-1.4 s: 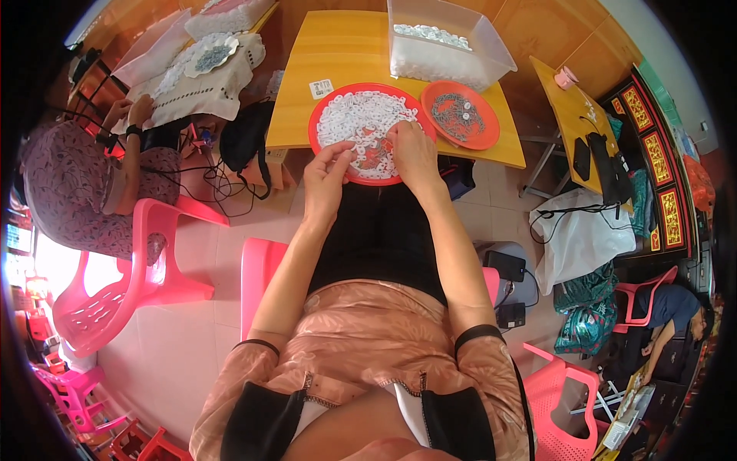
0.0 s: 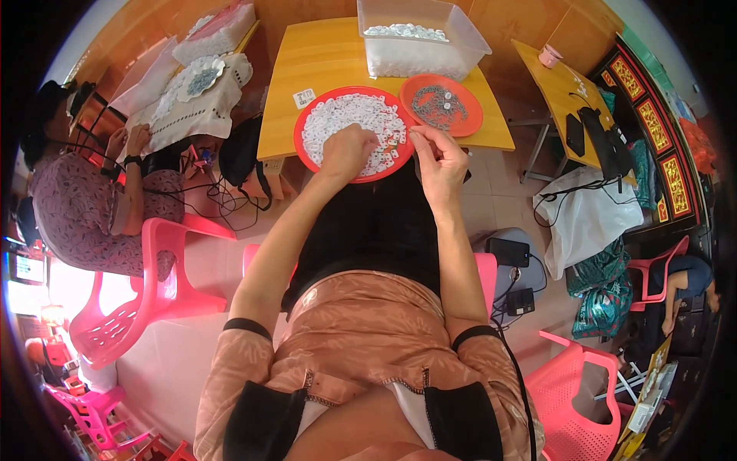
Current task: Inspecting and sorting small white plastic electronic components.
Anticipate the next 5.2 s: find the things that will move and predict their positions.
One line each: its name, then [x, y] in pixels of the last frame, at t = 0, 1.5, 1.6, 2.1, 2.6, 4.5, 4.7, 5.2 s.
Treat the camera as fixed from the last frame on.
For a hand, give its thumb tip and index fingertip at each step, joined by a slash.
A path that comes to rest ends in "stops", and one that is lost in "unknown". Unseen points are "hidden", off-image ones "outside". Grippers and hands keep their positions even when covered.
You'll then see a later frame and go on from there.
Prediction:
left hand: [377, 145]/[376, 141] [359, 161]/[362, 154] [358, 162]/[359, 152] [358, 164]/[359, 153] [355, 164]/[357, 152] [365, 165]/[366, 162] stops
right hand: [421, 137]/[423, 130] [385, 155]/[383, 150] [378, 159]/[375, 154] [377, 164]/[374, 157] [378, 163]/[377, 159] stops

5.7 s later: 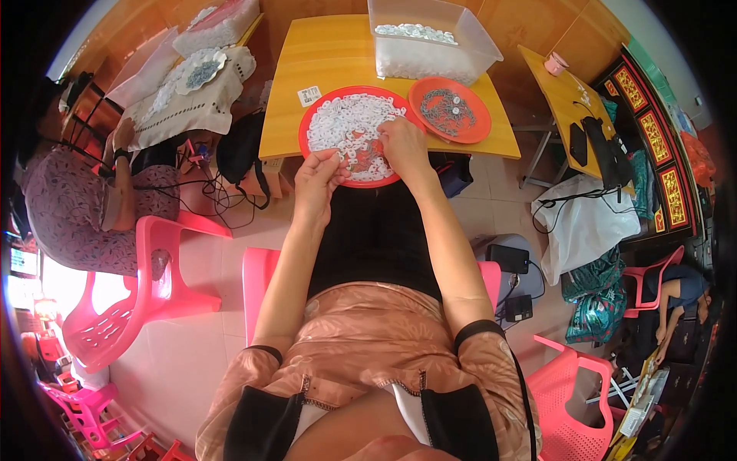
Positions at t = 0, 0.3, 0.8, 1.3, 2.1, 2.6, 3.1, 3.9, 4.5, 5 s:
small white plastic component: [342, 159] [348, 159] [358, 160] [298, 139] [332, 145] [321, 148] [332, 151] [336, 158] [335, 163] [338, 166]
round white plastic cap: hidden hidden [381, 141] [369, 139] [349, 137] [336, 152] [351, 153] [352, 160] [357, 170] [355, 162]
right hand: [386, 133]/[385, 132] [379, 137]/[382, 136] [390, 142]/[383, 138] [374, 143]/[374, 139] [356, 146]/[359, 142] [349, 161]/[346, 152] [363, 158]/[357, 144] [367, 159]/[358, 148] [368, 178]/[359, 159] [367, 168]/[360, 161]

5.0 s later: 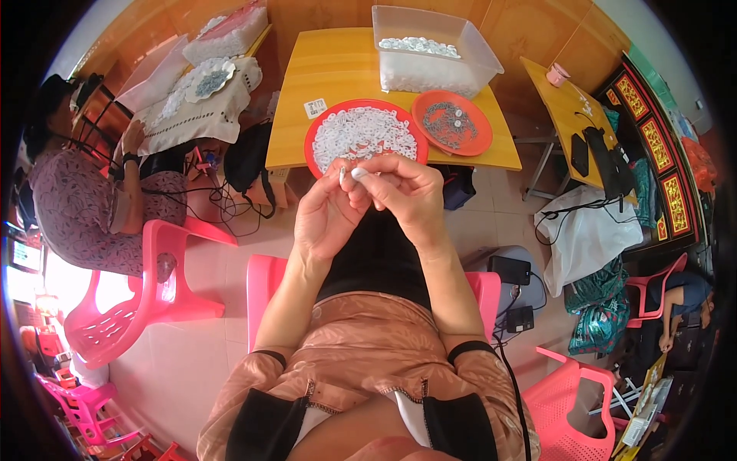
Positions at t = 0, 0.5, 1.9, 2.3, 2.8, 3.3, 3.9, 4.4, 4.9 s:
small white plastic component: [342, 176] [354, 169] [357, 172] [349, 185] [342, 188] [343, 192] [348, 189] [349, 187] [347, 183]
round white plastic cap: [358, 173] [365, 161] [362, 167] [351, 179] [343, 183] [343, 187] [350, 185] stops
left hand: [336, 172]/[345, 166] [349, 172]/[351, 164] [359, 179]/[350, 163] [359, 199]/[368, 167] [353, 203]/[363, 176] [334, 195]/[363, 181] [349, 197]/[368, 172] [357, 199]/[365, 171] [350, 192]/[367, 170]
right hand: [369, 179]/[363, 172] [377, 163]/[369, 154] [374, 170]/[371, 160] [369, 179]/[378, 152] [361, 186]/[377, 160] [361, 191]/[378, 162] [369, 185]/[389, 160] [368, 182]/[389, 164] [365, 184]/[385, 167]

